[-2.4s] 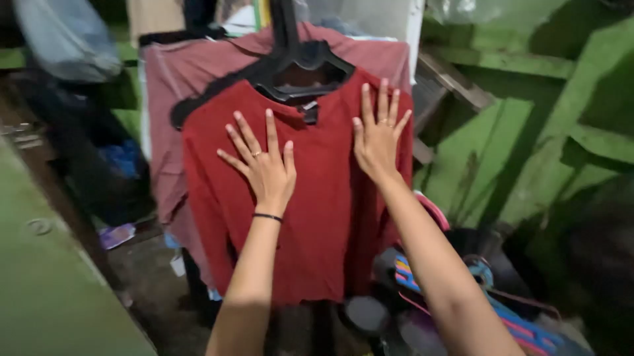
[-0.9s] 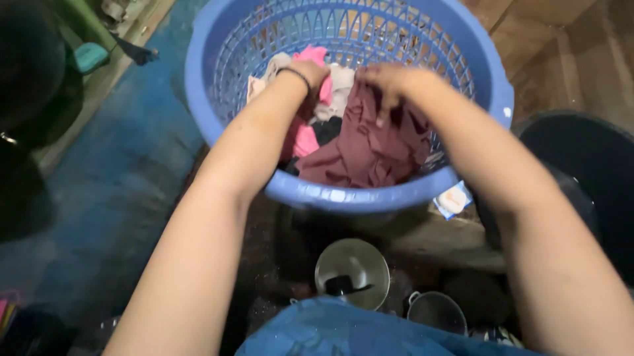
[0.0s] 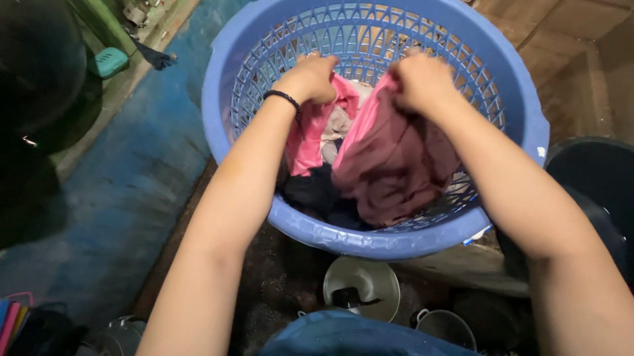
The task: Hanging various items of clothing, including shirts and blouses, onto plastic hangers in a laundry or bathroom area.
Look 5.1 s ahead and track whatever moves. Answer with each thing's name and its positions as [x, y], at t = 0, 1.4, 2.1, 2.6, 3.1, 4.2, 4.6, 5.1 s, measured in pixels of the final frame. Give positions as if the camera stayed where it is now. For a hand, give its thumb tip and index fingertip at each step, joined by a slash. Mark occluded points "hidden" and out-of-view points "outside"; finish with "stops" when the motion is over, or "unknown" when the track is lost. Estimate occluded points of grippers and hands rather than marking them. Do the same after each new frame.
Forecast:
white blouse: hidden hidden hidden [376, 144] [351, 138] [340, 86] [372, 59] [290, 119]
bright pink garment: [332, 117] [431, 105] stops
maroon garment: [398, 163] [429, 175] stops
beige garment: [339, 129] [339, 121] [328, 111] [347, 76] [339, 70] [311, 116] stops
dusty pink garment: hidden [300, 182] [310, 175] [385, 72] [375, 78] [397, 99] stops
left hand: [321, 93]/[334, 62] [320, 97]/[327, 76] [314, 75]/[319, 58] [375, 134]/[352, 101] [341, 98]/[331, 84] [322, 19]/[319, 29] [311, 2]/[322, 8] [353, 34]/[345, 2]
right hand: [395, 97]/[395, 80] [313, 175]/[309, 174] [322, 155]/[320, 152] outside/[447, 16] [402, 87]/[393, 39] [380, 25]/[375, 21] unknown

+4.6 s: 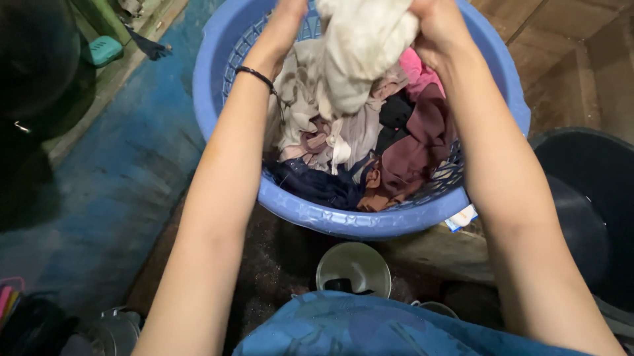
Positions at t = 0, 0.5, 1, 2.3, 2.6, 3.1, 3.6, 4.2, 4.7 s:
white blouse: [363, 47] [283, 102] [191, 165] [110, 332] [121, 337] [152, 327] [139, 350] [134, 351] [96, 345]
left hand: outside [347, 19]/outside [53, 73]/[27, 40] outside outside outside [22, 351]/[20, 325] outside outside

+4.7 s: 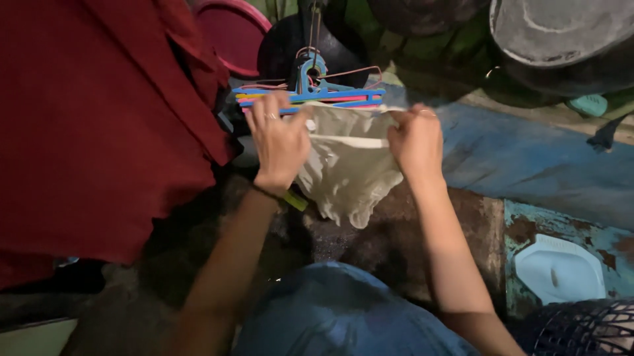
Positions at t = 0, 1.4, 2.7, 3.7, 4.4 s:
white blouse: [347, 163] [284, 180] [261, 182] [262, 183] [266, 186]
black plastic hanger: [313, 123] [313, 123] [278, 102] stops
left hand: [302, 129]/[311, 118] [262, 150]/[261, 118] [265, 184]/[254, 169] [266, 190]/[254, 175] [272, 190]/[258, 176]
right hand: [392, 137]/[388, 117] [303, 205]/[296, 187] [295, 66]/[291, 65] [307, 71]/[300, 61] [302, 74]/[297, 69]

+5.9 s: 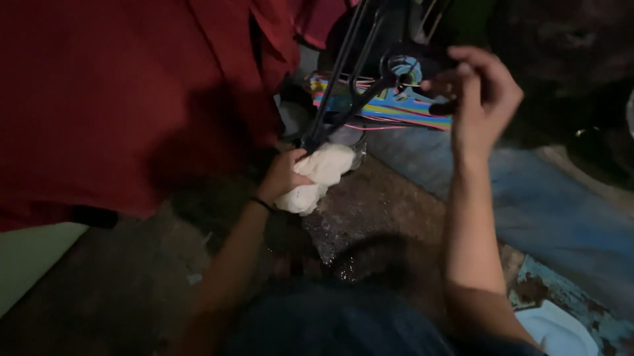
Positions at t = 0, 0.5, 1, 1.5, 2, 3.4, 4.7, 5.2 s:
white blouse: [319, 176] [358, 215] [382, 207] [374, 203] [381, 209] [347, 183] [388, 201] [380, 204]
black plastic hanger: [365, 79] [491, 201] [515, 251] [467, 236] [434, 221] [373, 154] [423, 168] [436, 172]
left hand: [314, 183]/[313, 153] [359, 192]/[373, 162] [372, 175]/[395, 168] [391, 176]/[415, 166] [430, 178]/[426, 160] [341, 141]/[338, 133] [374, 151]/[379, 142] [376, 153]/[377, 133]
right hand: [466, 68]/[454, 53] [561, 178]/[557, 181] [619, 212]/[599, 230] [515, 192]/[510, 211] [509, 188]/[486, 204] [416, 202]/[419, 195] [431, 190]/[434, 188] [444, 193]/[439, 189]

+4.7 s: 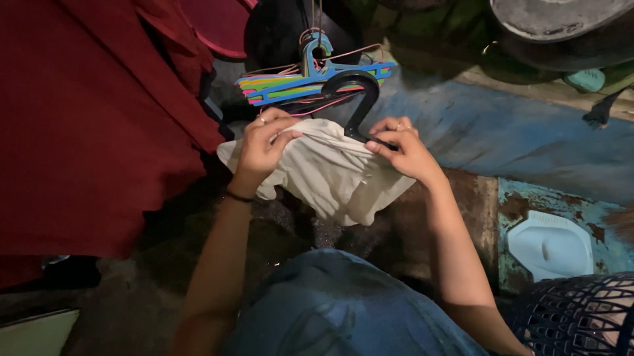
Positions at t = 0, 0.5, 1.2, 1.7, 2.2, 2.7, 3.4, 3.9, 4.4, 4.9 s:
white blouse: [332, 173] [328, 179] [335, 178] [329, 182] [329, 177] [322, 177] [328, 183] [336, 186] [311, 179] [313, 176]
black plastic hanger: [355, 131] [372, 129] [380, 135] [388, 136] [376, 138] [388, 141] [388, 140] [370, 137] [325, 128] [317, 132]
left hand: [297, 132]/[298, 121] [301, 132]/[294, 114] [293, 145]/[276, 130] [275, 156]/[262, 119] [276, 141]/[256, 124] [267, 140]/[267, 137] [269, 120]/[266, 106] [302, 147]/[298, 132] [266, 143]/[257, 135] [263, 149]/[257, 139]
right hand: [369, 148]/[373, 145] [385, 146]/[381, 144] [377, 131]/[377, 134] [391, 129]/[387, 134] [381, 135]/[381, 139] [393, 136]/[393, 138] [392, 135]/[389, 140] [394, 129]/[386, 121] [411, 151]/[397, 152] [416, 148]/[414, 138]

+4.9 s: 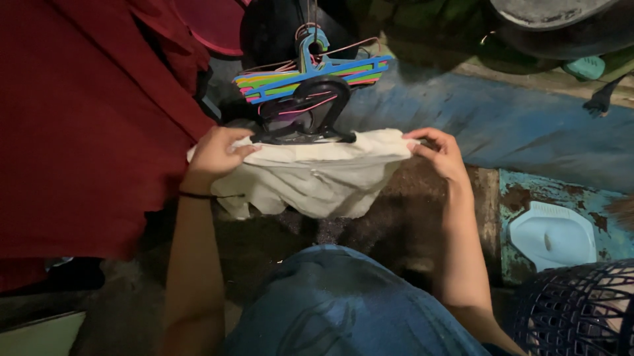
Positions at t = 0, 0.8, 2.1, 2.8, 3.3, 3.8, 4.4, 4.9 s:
white blouse: [309, 175] [310, 180] [315, 180] [310, 172] [311, 167] [317, 161] [339, 180] [369, 176]
black plastic hanger: [312, 131] [315, 139] [314, 132] [316, 118] [320, 115] [306, 111] [386, 115] [381, 127]
left hand: [258, 149]/[252, 139] [264, 155]/[256, 147] [264, 157]/[258, 157] [266, 144]/[257, 140] [272, 144]/[262, 139] [258, 146]/[259, 147] [373, 186]/[368, 172] [349, 115]/[338, 112]
right hand: [411, 145]/[409, 134] [404, 146]/[398, 139] [392, 159]/[407, 133] [411, 140]/[407, 132] [401, 150]/[395, 130] [401, 139]/[397, 142] [367, 125]/[376, 116] [393, 136]/[392, 140]

